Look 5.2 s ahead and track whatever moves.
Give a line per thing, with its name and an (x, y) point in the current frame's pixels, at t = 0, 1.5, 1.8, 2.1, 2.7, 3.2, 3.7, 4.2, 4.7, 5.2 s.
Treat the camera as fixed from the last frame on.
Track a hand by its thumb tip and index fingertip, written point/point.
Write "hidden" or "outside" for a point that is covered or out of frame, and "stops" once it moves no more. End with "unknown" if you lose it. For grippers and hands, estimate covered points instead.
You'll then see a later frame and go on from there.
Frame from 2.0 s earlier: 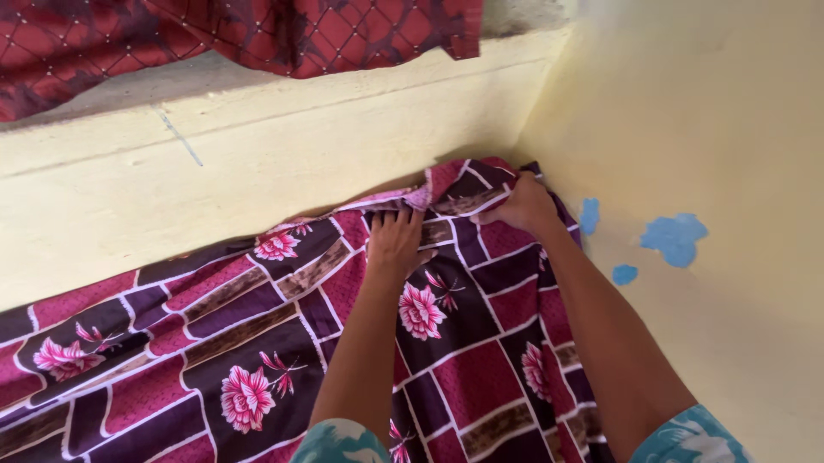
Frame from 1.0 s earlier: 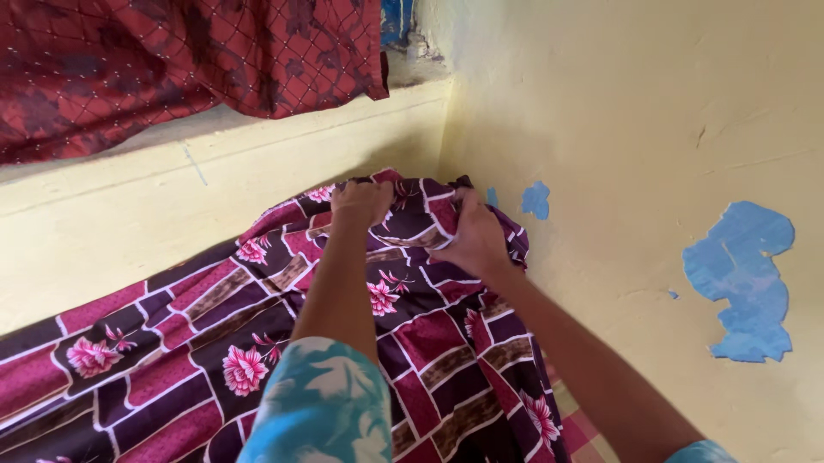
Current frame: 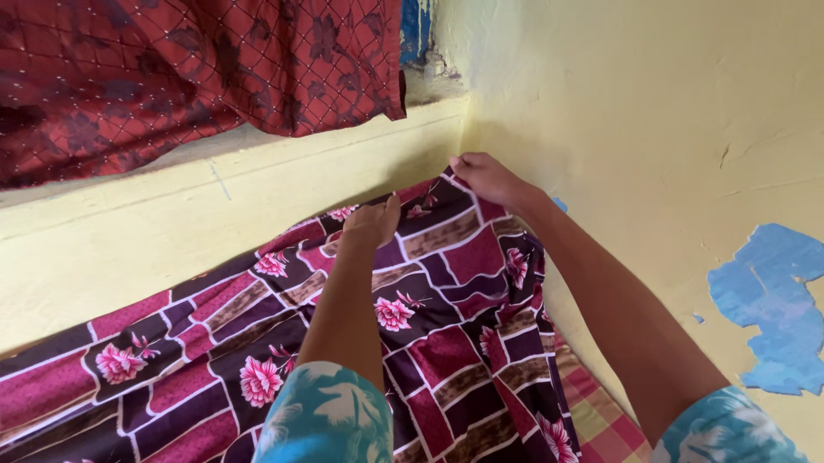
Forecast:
purple floral patchwork bedsheet: (277, 341) (350, 352) (353, 350) (363, 352) (337, 363) (319, 368) (312, 372) (286, 400) (272, 407) (255, 417)
pink and yellow checked mattress: (595, 414) (584, 404) (585, 400) (591, 406) (573, 417) outside outside outside outside outside
left hand: (393, 200)/(389, 201) (339, 237)/(343, 228) (349, 207)/(342, 209) (350, 219)/(346, 229) (337, 243)/(332, 259) (322, 252)/(320, 265) (272, 258)/(271, 277) (264, 279)/(257, 298) (248, 290)/(246, 300) (159, 341)/(154, 316)
right hand: (446, 157)/(455, 178) (419, 229)/(450, 228) (420, 230)/(450, 233) (424, 231)/(444, 226) (398, 219)/(397, 212) (342, 253)/(371, 259) (356, 246)/(382, 244) (310, 269)/(330, 264) (285, 295)/(294, 295) (283, 298)/(292, 302)

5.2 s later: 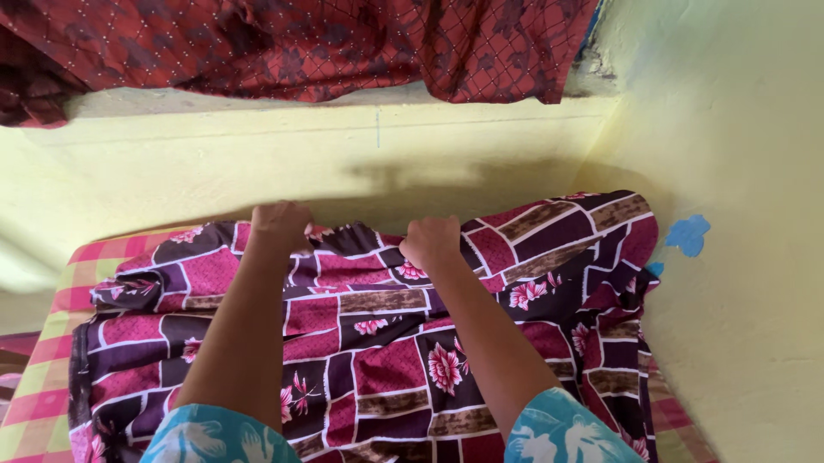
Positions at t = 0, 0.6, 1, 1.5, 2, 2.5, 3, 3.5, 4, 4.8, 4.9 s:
purple floral patchwork bedsheet: (373, 341) (375, 344) (368, 346) (371, 342) (370, 343) (369, 343) (372, 338) (370, 341) (371, 335) (388, 332) (392, 328)
pink and yellow checked mattress: (49, 360) (73, 303) (81, 290) (55, 327) (52, 336) (47, 366) (57, 366) (60, 351) (62, 348) (36, 357) (36, 341)
left hand: (310, 253)/(307, 229) (318, 221)/(310, 219) (327, 240)/(306, 258) (332, 248)/(312, 262) (328, 256)/(310, 269) (301, 250)/(291, 237) (232, 258)/(214, 262) (261, 235)/(238, 234) (267, 257)/(249, 266) (227, 238)/(227, 240) (149, 239)/(146, 233)
right hand: (415, 243)/(421, 249) (393, 229)/(436, 257) (405, 248)/(436, 250) (400, 195)/(405, 204) (362, 236)/(384, 258) (368, 243)/(378, 250) (365, 247)/(377, 257) (356, 244)/(378, 258) (375, 235)/(390, 239) (284, 275)/(298, 269) (286, 275)/(298, 267)

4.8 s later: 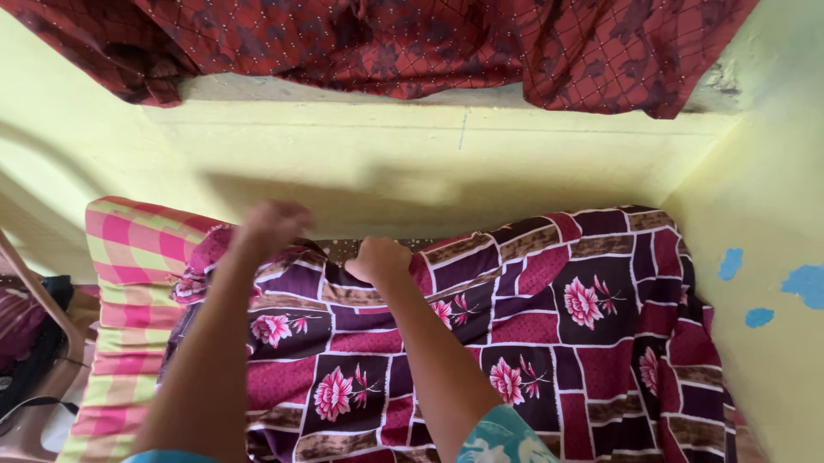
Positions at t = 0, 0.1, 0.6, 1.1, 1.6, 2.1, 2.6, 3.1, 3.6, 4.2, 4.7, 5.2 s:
purple floral patchwork bedsheet: (457, 341) (461, 338) (466, 339) (404, 344) (400, 341) (399, 333) (397, 324) (396, 322) (392, 321) (400, 315) stops
pink and yellow checked mattress: (129, 315) (131, 300) (131, 240) (154, 317) (153, 316) (137, 327) (154, 330) (160, 328) (121, 357) (132, 347) (133, 385) (133, 393)
left hand: (307, 220)/(307, 222) (236, 213)/(233, 206) (206, 279)/(204, 287) (95, 167)/(94, 170) (193, 221)/(167, 222) (191, 223)/(158, 229) (200, 242)/(177, 252) (156, 219)/(125, 229) (137, 211)/(133, 220) (131, 216)/(130, 219) (92, 197)/(87, 208) (102, 241)/(99, 249)
right hand: (357, 264)/(370, 259) (359, 265)/(370, 258) (356, 268)/(370, 260) (359, 267)/(368, 262) (349, 269)/(367, 264) (359, 243)/(377, 258) (343, 202)/(363, 237) (349, 209)/(363, 222) (342, 207)/(367, 241) (334, 216)/(364, 239) (313, 211)/(364, 233) (324, 196)/(357, 216)

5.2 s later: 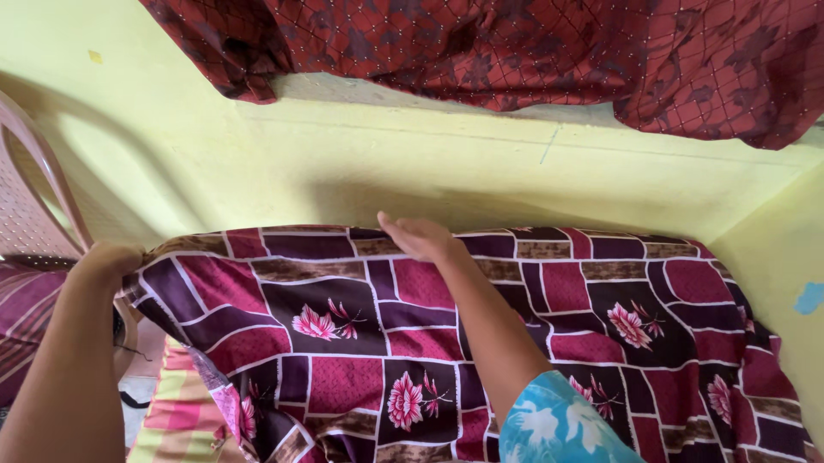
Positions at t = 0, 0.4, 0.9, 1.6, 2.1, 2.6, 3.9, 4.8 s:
pink and yellow checked mattress: (180, 412) (184, 418) (190, 405) (198, 399) (195, 401) (202, 413) (189, 425) (184, 412)
left hand: (153, 255)/(149, 263) (161, 254)/(159, 263) (185, 257)/(188, 272) (147, 239)/(167, 242) (163, 222)/(159, 237) (156, 237)/(150, 251) (179, 250)/(188, 262) (150, 265)/(163, 293)
right hand: (380, 216)/(406, 237) (378, 224)/(408, 244) (387, 219)/(415, 253) (388, 226)/(423, 261) (388, 226)/(421, 255) (390, 235)/(422, 260) (400, 217)/(414, 247) (392, 239)/(408, 261)

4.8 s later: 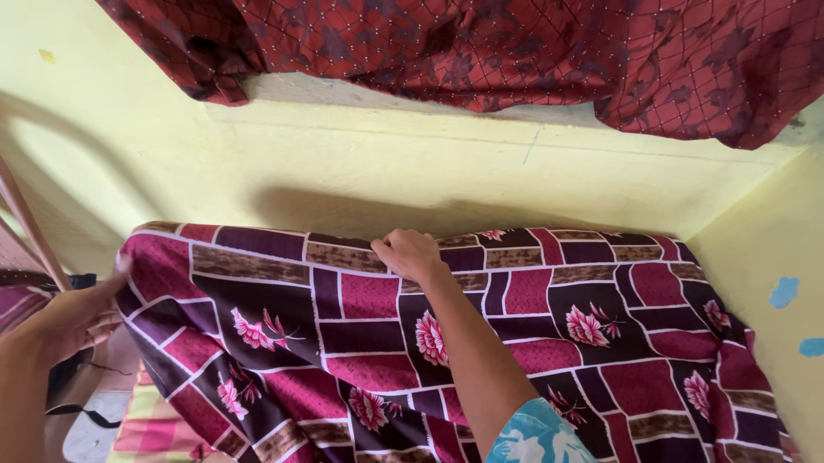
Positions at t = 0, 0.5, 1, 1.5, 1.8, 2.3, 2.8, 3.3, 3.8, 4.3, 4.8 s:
pink and yellow checked mattress: (152, 431) (148, 440) (161, 440) (170, 428) (169, 432) (174, 418) (188, 417) (212, 393) (243, 396) (259, 396) (259, 396)
left hand: (114, 272)/(129, 301) (136, 334)/(132, 339) (59, 322)/(55, 324) (108, 257)/(114, 275) (87, 256)/(100, 267) (103, 246)/(140, 249) (190, 245)/(169, 266) (233, 250)/(186, 253) (262, 283)/(193, 277) (260, 289)/(190, 284) (272, 271)/(230, 254)
right hand: (376, 244)/(392, 266) (377, 245)/(393, 269) (377, 249)/(393, 267) (376, 250)/(395, 270) (376, 251)/(396, 273) (376, 254)/(399, 275) (371, 285)/(393, 252) (370, 272)/(401, 262) (374, 262)/(402, 262) (391, 261)/(393, 251) (377, 278)/(403, 260)

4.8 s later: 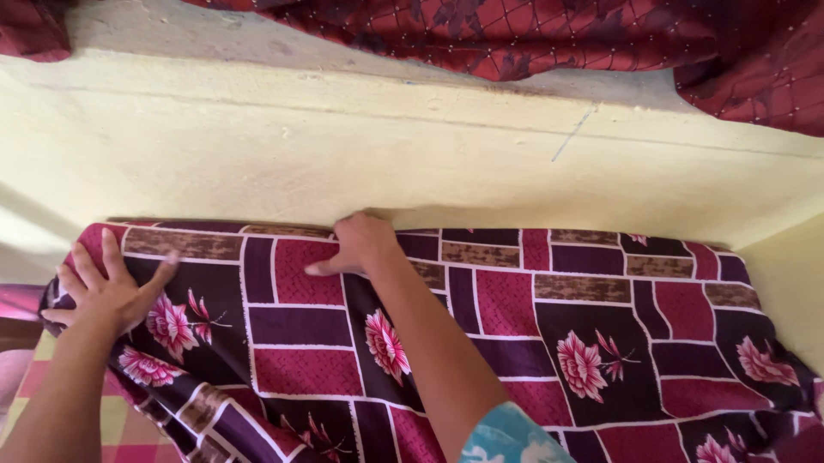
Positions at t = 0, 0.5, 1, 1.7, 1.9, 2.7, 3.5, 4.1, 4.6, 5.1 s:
purple floral patchwork bedsheet: (386, 345) (384, 349) (391, 375) (422, 348) (441, 338) (465, 325) (443, 350) (449, 363) (460, 349) (453, 334)
pink and yellow checked mattress: (126, 435) (126, 435) (126, 435) hidden hidden hidden outside outside outside hidden
left hand: (164, 259)/(103, 231) (197, 285)/(104, 231) (190, 268)/(184, 233) (593, 319)/(598, 240) (579, 285)/(595, 228) (570, 275)/(609, 214) (672, 226)/(634, 234) (740, 257)/(677, 234) (700, 303)/(660, 279) (679, 257)/(651, 241)
right hand: (311, 278)/(353, 250) (328, 295)/(335, 230) (420, 308)/(429, 249) (749, 307)/(764, 293) (726, 279)/(770, 274) (788, 276)/(787, 269) outside outside outside (782, 296)/(797, 294)

